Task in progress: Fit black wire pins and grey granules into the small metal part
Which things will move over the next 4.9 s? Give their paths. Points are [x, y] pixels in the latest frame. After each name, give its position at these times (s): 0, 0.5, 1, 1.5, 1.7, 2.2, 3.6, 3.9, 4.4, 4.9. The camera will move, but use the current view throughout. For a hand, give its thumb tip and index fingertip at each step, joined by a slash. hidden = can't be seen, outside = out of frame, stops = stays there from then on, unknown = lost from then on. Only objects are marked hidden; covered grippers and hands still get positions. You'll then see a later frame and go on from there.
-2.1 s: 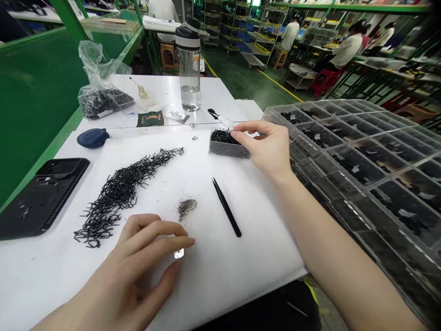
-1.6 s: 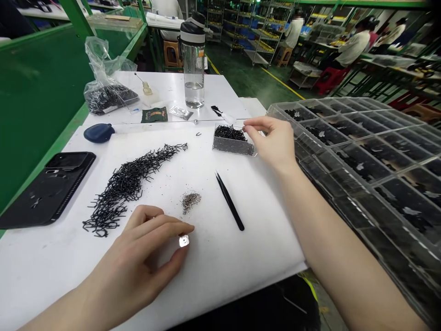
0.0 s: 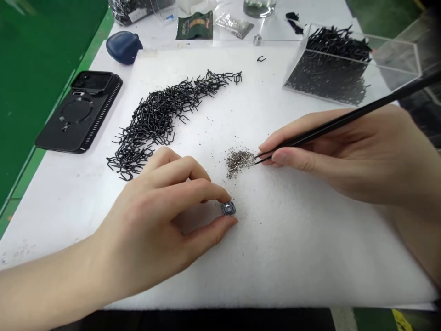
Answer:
black tweezers: [351, 117] [338, 122] [339, 125] [340, 120] [341, 121] [342, 120] [342, 118] [310, 164] [313, 169] [309, 159]
left hand: [227, 209]/[232, 204] [227, 208]/[231, 207] [227, 211]/[232, 208] [228, 211]/[231, 208] [227, 211]/[232, 208] [228, 210]/[231, 208] [226, 209]/[231, 208] [229, 212]/[230, 209] [228, 214]/[224, 215] [227, 215]/[227, 214]
right hand: [266, 158]/[267, 156] [262, 159]/[263, 161] [262, 158]/[262, 157] [262, 155]/[261, 157] [261, 158]/[259, 158] [262, 159]/[259, 157] [269, 153]/[267, 157] [257, 202]/[249, 204] [257, 204]/[246, 205] [255, 196]/[244, 197]

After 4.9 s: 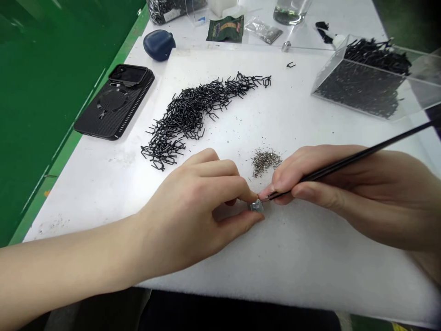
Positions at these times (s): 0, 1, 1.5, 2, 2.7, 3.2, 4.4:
black tweezers: [351, 160] [353, 168] [350, 169] [348, 171] [352, 167] [349, 173] [353, 167]
small square metal part: [256, 206] [256, 205] [256, 206] [256, 206] [256, 207] [250, 171] [254, 210]
left hand: [253, 209]/[252, 209] [255, 208]/[249, 210] [255, 209]/[250, 211] [254, 208]/[251, 208] [253, 209]/[250, 209] [253, 178]/[245, 171] [252, 212]/[252, 212]
right hand: [286, 193]/[277, 193] [288, 204]/[280, 200] [284, 205]/[278, 198] [284, 202]/[277, 197] [285, 205]/[278, 198] [281, 200]/[276, 190] [283, 194]/[277, 192]

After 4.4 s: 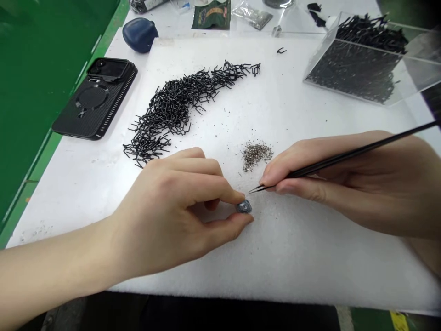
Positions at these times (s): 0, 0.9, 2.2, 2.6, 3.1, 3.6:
black tweezers: [345, 156] [341, 156] [338, 166] stops
right hand: [273, 189]/[266, 187] [276, 189]/[269, 187] [273, 201]/[268, 197] [275, 202]/[269, 197] stops

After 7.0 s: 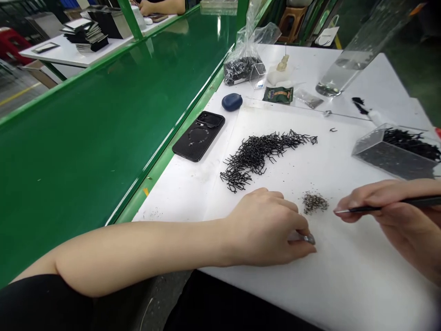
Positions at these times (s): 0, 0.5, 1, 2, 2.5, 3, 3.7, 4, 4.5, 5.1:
black tweezers: hidden [403, 202] [406, 206] [408, 196] [408, 198] [407, 200] [405, 201] [402, 210] [392, 217] [388, 213]
small square metal part: [309, 239] [309, 234] [310, 234] [310, 229] stops
left hand: [312, 249]/[303, 242] [310, 237]/[307, 236] [312, 238]/[308, 234] [309, 229]/[311, 228] [308, 229]/[310, 228] [300, 227]/[303, 229] [301, 227]/[304, 230] [304, 227]/[305, 228] [302, 227]/[303, 229] [307, 226]/[303, 226]

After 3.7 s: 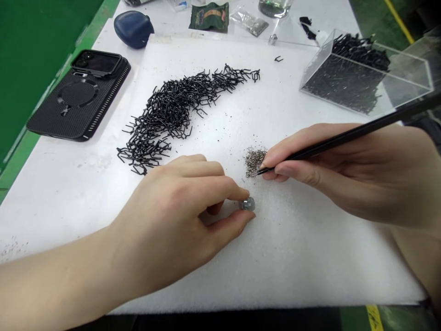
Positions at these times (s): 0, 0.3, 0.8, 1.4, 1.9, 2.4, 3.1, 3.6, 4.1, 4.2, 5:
black tweezers: [353, 134] [352, 149] [337, 164] [332, 160] [334, 157] [336, 160] [333, 157] [333, 161] [348, 139] [347, 152] [332, 180]
small square metal part: [247, 204] [247, 201] [247, 201] [246, 202] [250, 205] [249, 203] [249, 204] [249, 206] [248, 199] [241, 175] [243, 174]
left hand: [237, 204]/[242, 205] [241, 203]/[242, 203] [239, 202]/[241, 205] [242, 202]/[240, 201] [240, 214]/[233, 226] [245, 211]/[237, 210] [244, 205]/[230, 210] [244, 209]/[230, 219] [241, 200]/[245, 201] [238, 183]/[239, 178] [240, 180]/[241, 172]
right hand: [272, 172]/[268, 173] [288, 184]/[285, 182] [273, 202]/[269, 196] [275, 197]/[267, 189] [277, 193]/[271, 187] [272, 196]/[270, 192] [273, 191]/[270, 189] [270, 196]/[266, 189] [291, 170]/[289, 164] [270, 194]/[266, 193] [262, 207]/[252, 203]

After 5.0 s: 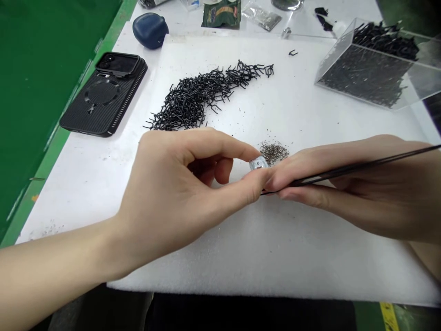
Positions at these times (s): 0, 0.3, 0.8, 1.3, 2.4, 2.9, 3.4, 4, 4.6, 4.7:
black tweezers: [353, 168] [353, 166] [372, 134] [365, 141] [351, 151] [349, 154] [355, 147] [353, 154] [350, 158] [350, 157]
small square metal part: [258, 165] [258, 166] [259, 192] stops
left hand: [256, 170]/[257, 163] [253, 172]/[255, 166] [250, 195]/[260, 195] [252, 195]/[260, 195] [253, 196]/[258, 196] [253, 195]/[258, 196] [253, 194]/[259, 197] stops
right hand: [277, 197]/[268, 193] [281, 195]/[274, 188] [289, 182]/[284, 183] [286, 179]/[281, 181] [278, 186]/[271, 183] [277, 189]/[270, 184] [285, 185]/[281, 181] [287, 191]/[285, 186] [286, 191]/[281, 184] [286, 189]/[281, 182]

